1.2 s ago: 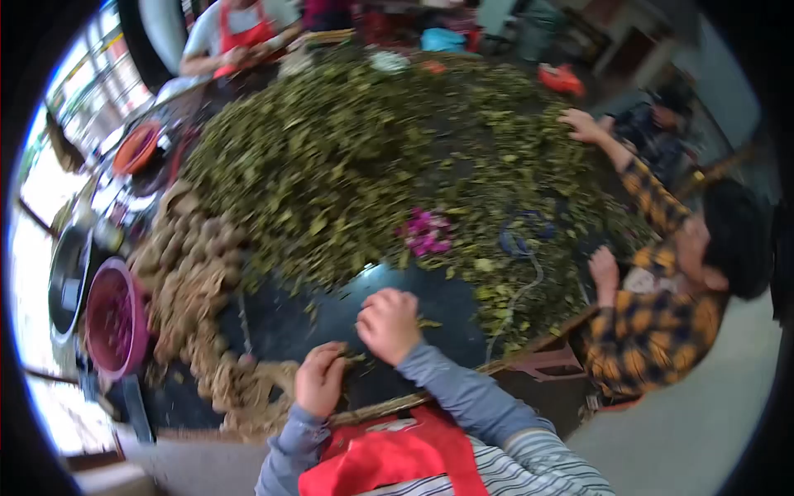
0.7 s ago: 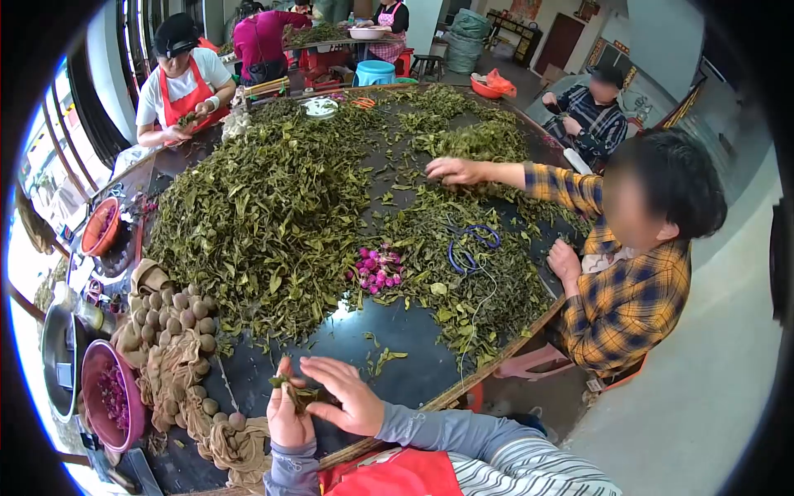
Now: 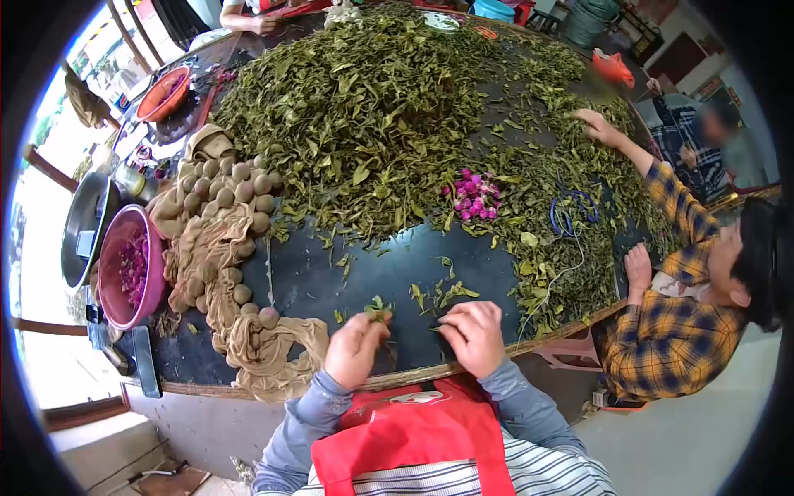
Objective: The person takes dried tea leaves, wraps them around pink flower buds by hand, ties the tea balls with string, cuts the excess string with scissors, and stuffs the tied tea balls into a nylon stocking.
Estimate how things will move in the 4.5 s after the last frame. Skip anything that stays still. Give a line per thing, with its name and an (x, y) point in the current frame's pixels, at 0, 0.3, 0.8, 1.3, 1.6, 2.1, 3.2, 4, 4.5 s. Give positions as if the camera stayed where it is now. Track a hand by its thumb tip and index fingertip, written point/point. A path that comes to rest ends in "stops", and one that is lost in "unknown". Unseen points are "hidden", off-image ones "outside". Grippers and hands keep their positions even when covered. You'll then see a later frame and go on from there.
small bunch of tea leaves: (376, 311) (378, 314) (429, 341) (391, 340) (365, 319) (334, 302) (373, 309) (335, 316) (336, 307)
left hand: (379, 327)/(389, 328) (377, 335)/(384, 331) (423, 356)/(425, 355) (380, 355)/(378, 354) (362, 334)/(363, 332) (337, 305)/(352, 309) (366, 323)/(371, 331) (344, 326)/(350, 329) (350, 322)/(359, 322)
right hand: (442, 324)/(443, 319) (456, 276)/(461, 275) (438, 291)/(445, 288) (407, 300)/(410, 294) (383, 309)/(383, 303) (386, 244)/(387, 233) (384, 321)/(385, 315) (435, 313)/(431, 305) (366, 315)/(365, 311)

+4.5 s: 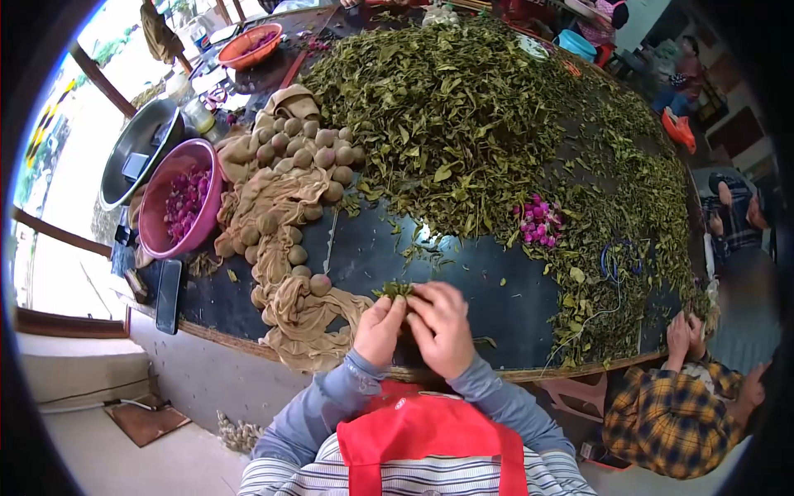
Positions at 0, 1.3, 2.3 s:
small heap of pink flower buds: (538, 221) (538, 221) (547, 248)
right hand: (424, 305)/(424, 301) (515, 244)/(523, 231) (540, 254)/(545, 243)

